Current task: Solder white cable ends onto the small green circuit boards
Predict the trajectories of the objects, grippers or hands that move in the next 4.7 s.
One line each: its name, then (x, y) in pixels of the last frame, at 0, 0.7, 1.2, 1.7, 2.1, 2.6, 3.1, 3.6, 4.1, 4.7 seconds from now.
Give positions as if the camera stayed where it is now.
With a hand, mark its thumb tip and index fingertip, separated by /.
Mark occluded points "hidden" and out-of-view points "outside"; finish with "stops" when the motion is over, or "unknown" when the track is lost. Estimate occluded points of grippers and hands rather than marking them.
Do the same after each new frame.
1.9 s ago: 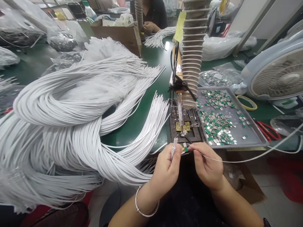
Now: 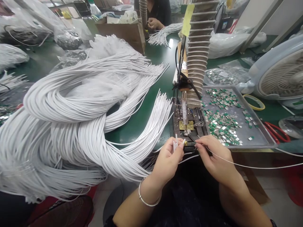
bunch of white cables: (176, 145) (176, 145) (174, 146) (173, 145) (173, 141) stops
solder wire: (241, 166) (237, 160) (237, 159) (235, 170) (233, 173) (235, 159) stops
small green circuit board: (195, 144) (189, 138) (189, 140) (187, 139) (187, 136) (189, 134) stops
left hand: (185, 142)/(183, 145) (186, 141)/(185, 142) (186, 142)/(183, 147) (183, 142)/(181, 146) (185, 139)/(181, 143) (185, 137)/(181, 141) (187, 136)/(181, 141) (186, 135)/(183, 137) (185, 135)/(182, 137) (183, 135)/(182, 140)
right hand: (199, 145)/(194, 145) (193, 143)/(191, 141) (192, 144)/(190, 143) (198, 146)/(192, 137) (196, 153)/(193, 144) (197, 145)/(191, 141) (197, 144)/(190, 140) stops

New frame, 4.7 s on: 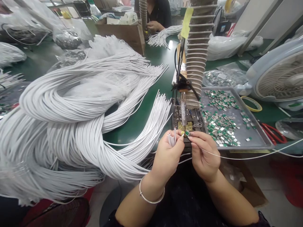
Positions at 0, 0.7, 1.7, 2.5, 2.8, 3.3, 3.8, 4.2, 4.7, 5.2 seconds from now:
bunch of white cables: (171, 140) (172, 140) (172, 140) (171, 145) (172, 144) (172, 140) (171, 138) (171, 138) (175, 147) (169, 152)
solder wire: (234, 158) (234, 158) (234, 157) (235, 170) (233, 159) (233, 157) (234, 156) (234, 155) (236, 158) (253, 173)
small green circuit board: (187, 133) (187, 133) (187, 133) (187, 141) (186, 139) (184, 133) (185, 132) (185, 131) (187, 142) (199, 147)
left hand: (182, 136)/(180, 141) (182, 136)/(180, 141) (182, 137)/(179, 142) (182, 142)/(183, 147) (185, 144)/(182, 148) (183, 139)/(181, 143) (183, 137)/(181, 141) (182, 136)/(181, 141) (182, 144)/(185, 148) (175, 146)/(179, 147)
right hand: (194, 144)/(188, 139) (193, 144)/(188, 139) (193, 143)/(188, 139) (193, 145)/(188, 143) (195, 146)/(189, 137) (194, 143)/(189, 140) (194, 142)/(189, 139) (193, 142)/(188, 139) (195, 147)/(189, 143) (211, 151)/(206, 144)

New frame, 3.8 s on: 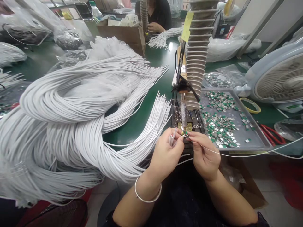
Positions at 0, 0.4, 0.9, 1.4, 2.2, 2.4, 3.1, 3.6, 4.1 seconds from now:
bunch of white cables: (171, 139) (171, 139) (175, 148) (169, 152) (176, 152) (177, 148) (176, 144) (177, 145) (177, 147)
solder wire: (233, 156) (233, 156) (235, 159) (253, 174) (258, 156) (254, 163) (237, 165) (235, 161) (236, 161)
small green circuit board: (185, 132) (185, 132) (187, 142) (199, 147) (199, 147) (199, 147) hidden hidden hidden
small green circuit board: hidden hidden hidden hidden (212, 134) (209, 138) (188, 141) (187, 143) (187, 144)
left hand: (183, 138)/(181, 141) (182, 137)/(181, 142) (182, 144)/(185, 149) (175, 147)/(179, 148) (183, 154)/(180, 155) (184, 149)/(180, 150) (185, 141)/(184, 143) (188, 144)/(185, 145) (187, 146)/(186, 144)
right hand: (194, 143)/(189, 139) (193, 143)/(188, 139) (195, 147)/(189, 144) (211, 152)/(206, 145) (215, 135)/(212, 134) (212, 139)/(209, 139) (193, 146)/(190, 143) (191, 146)/(189, 144) (191, 146)/(188, 145)

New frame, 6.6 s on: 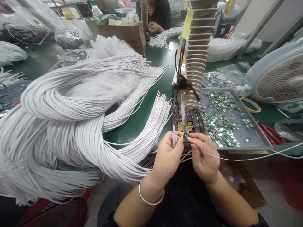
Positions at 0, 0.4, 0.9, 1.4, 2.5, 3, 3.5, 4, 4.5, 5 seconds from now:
solder wire: (234, 160) (238, 154) (235, 146) (234, 145) (233, 146) (233, 146) (232, 153) (234, 156) (233, 152) (238, 162)
small green circuit board: (186, 134) (188, 140) (186, 136) (187, 134) (185, 136) (186, 134) (184, 139) (186, 143) (184, 143) (184, 146)
left hand: (182, 137)/(183, 137) (185, 141)/(186, 143) (183, 135)/(182, 137) (183, 133)/(181, 135) (181, 134)/(180, 138) (180, 133)/(180, 137) (180, 139)/(180, 142) (182, 144)/(182, 148) stops
right hand: (194, 145)/(187, 140) (195, 142)/(189, 139) (190, 139)/(187, 138) (190, 138)/(186, 136) (188, 140)/(185, 138) (189, 139)/(187, 138) (189, 142)/(185, 141) (191, 143)/(185, 140) (188, 144)/(183, 145) (189, 145)/(185, 148)

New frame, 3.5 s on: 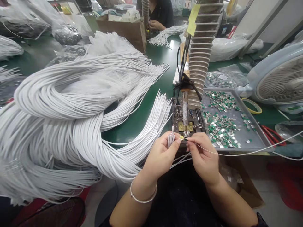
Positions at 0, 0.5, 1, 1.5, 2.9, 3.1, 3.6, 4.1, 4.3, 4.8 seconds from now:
bunch of white cables: (171, 139) (173, 144) (173, 144) (173, 144) (174, 137) (173, 137) (173, 139) (177, 151) (175, 150) (177, 148)
solder wire: (234, 154) (236, 158) (235, 154) (241, 165) (234, 155) (234, 156) (235, 156) (241, 164) (252, 169) (267, 144)
small green circuit board: (185, 139) (187, 143) (184, 144) (185, 146) (187, 133) (187, 133) (185, 134) (191, 151) (200, 146) (201, 147)
left hand: (181, 139)/(181, 142) (183, 145)/(182, 149) (182, 143)/(184, 147) (183, 142)/(183, 147) (182, 135)/(182, 139) (182, 134)/(182, 139) (182, 137)/(181, 142) (183, 150)/(187, 153) (181, 149)/(183, 157) (183, 151)/(181, 152)
right hand: (190, 143)/(186, 142) (192, 144)/(187, 141) (189, 145)/(184, 146) (190, 146)/(186, 148) (194, 143)/(189, 139) (194, 143)/(189, 139) (193, 145)/(188, 141) (196, 153)/(189, 149) (209, 148)/(203, 141) (222, 130)/(219, 128)

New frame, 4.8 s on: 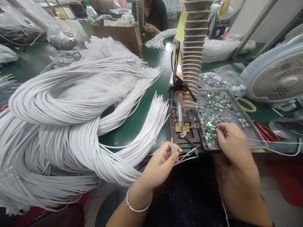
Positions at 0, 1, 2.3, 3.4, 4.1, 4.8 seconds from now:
bunch of white cables: (174, 149) (174, 142) (173, 139) (172, 138) (172, 142) (172, 145)
solder wire: (260, 141) (232, 154) (231, 167) (230, 165) (231, 165) (231, 161)
small green circuit board: (217, 129) (186, 140) (184, 137) (184, 134) (184, 138) (185, 141)
left hand: (180, 152)/(178, 153) (182, 140)/(181, 144) (182, 137)/(181, 137) (182, 135)/(181, 135) (182, 140)/(181, 140) (183, 144)/(183, 150)
right hand: (218, 130)/(215, 127) (191, 143)/(188, 142) (195, 148)/(190, 143) (192, 146)/(185, 141) (195, 145)/(188, 138) (194, 145)/(187, 140)

